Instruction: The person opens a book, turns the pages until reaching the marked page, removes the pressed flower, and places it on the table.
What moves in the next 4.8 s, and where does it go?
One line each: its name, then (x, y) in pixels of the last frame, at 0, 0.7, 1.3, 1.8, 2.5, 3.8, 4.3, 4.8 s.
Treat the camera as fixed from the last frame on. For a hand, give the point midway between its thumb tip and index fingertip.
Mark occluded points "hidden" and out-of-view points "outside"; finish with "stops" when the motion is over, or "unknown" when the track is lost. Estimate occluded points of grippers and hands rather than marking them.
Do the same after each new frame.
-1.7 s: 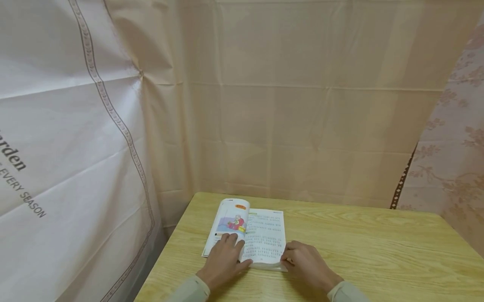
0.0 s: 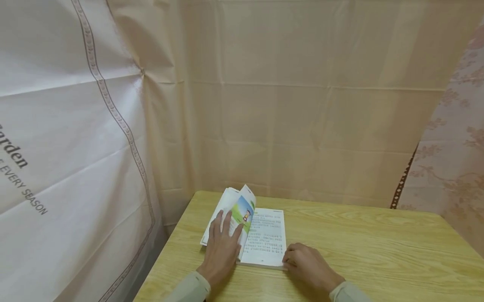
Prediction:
left hand: (242, 234) (241, 245) (244, 246) (254, 255) (247, 249) (239, 235) (250, 254) (254, 258)
right hand: (284, 265) (283, 263) (284, 262) (281, 257) (280, 248) (284, 264) (284, 261) (279, 253)

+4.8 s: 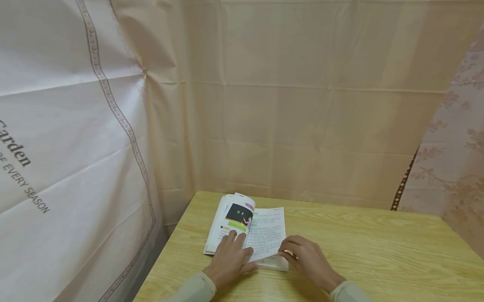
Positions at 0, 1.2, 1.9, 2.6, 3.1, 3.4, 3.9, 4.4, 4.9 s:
left hand: (254, 258) (238, 229) (240, 246) (251, 257) (248, 238) (244, 229) (242, 241) (243, 249) (248, 253)
right hand: (280, 254) (285, 266) (285, 262) (283, 260) (281, 248) (282, 261) (284, 267) (284, 264) (284, 262)

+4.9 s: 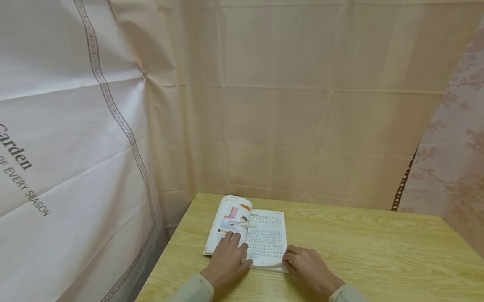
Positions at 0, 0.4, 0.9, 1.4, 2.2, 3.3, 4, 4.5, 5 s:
left hand: (248, 254) (252, 256) (249, 250) (244, 230) (244, 250) (256, 257) (247, 235) (248, 237) (245, 244)
right hand: (284, 263) (283, 263) (282, 249) (284, 262) (284, 265) (284, 260) (282, 261) (284, 268) (284, 266)

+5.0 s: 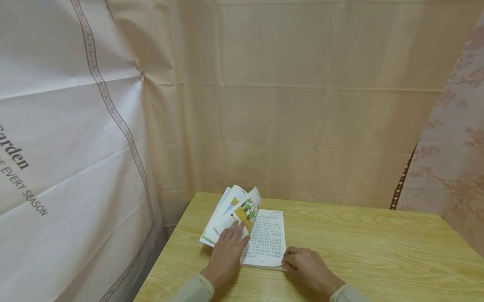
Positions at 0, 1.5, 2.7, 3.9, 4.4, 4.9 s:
left hand: (243, 243) (249, 258) (239, 241) (249, 255) (246, 244) (241, 231)
right hand: (283, 264) (281, 258) (282, 266) (284, 261) (283, 248) (284, 261)

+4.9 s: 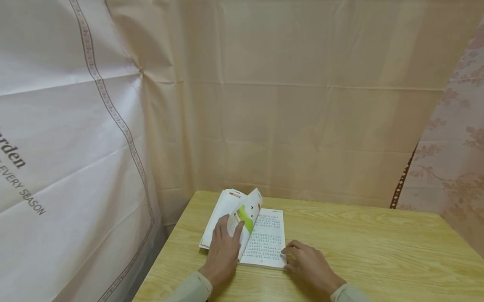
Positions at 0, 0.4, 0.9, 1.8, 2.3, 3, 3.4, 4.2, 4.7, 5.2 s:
left hand: (241, 231) (241, 244) (243, 249) (244, 250) (244, 250) (255, 255) (248, 245) (243, 240) (242, 246) (252, 254)
right hand: (284, 261) (283, 264) (282, 264) (282, 267) (281, 262) (281, 257) (280, 248) (281, 266) (281, 262) (282, 262)

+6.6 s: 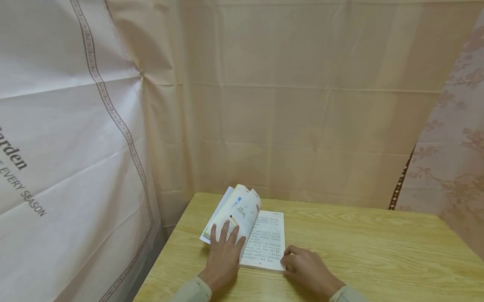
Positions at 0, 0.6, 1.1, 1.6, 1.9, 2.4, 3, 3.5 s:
left hand: (242, 245) (241, 245) (251, 255) (251, 262) (251, 261) (247, 248) (240, 237) (239, 248)
right hand: (282, 270) (281, 267) (282, 265) (284, 263) (283, 258) (281, 250) (281, 267) (280, 263)

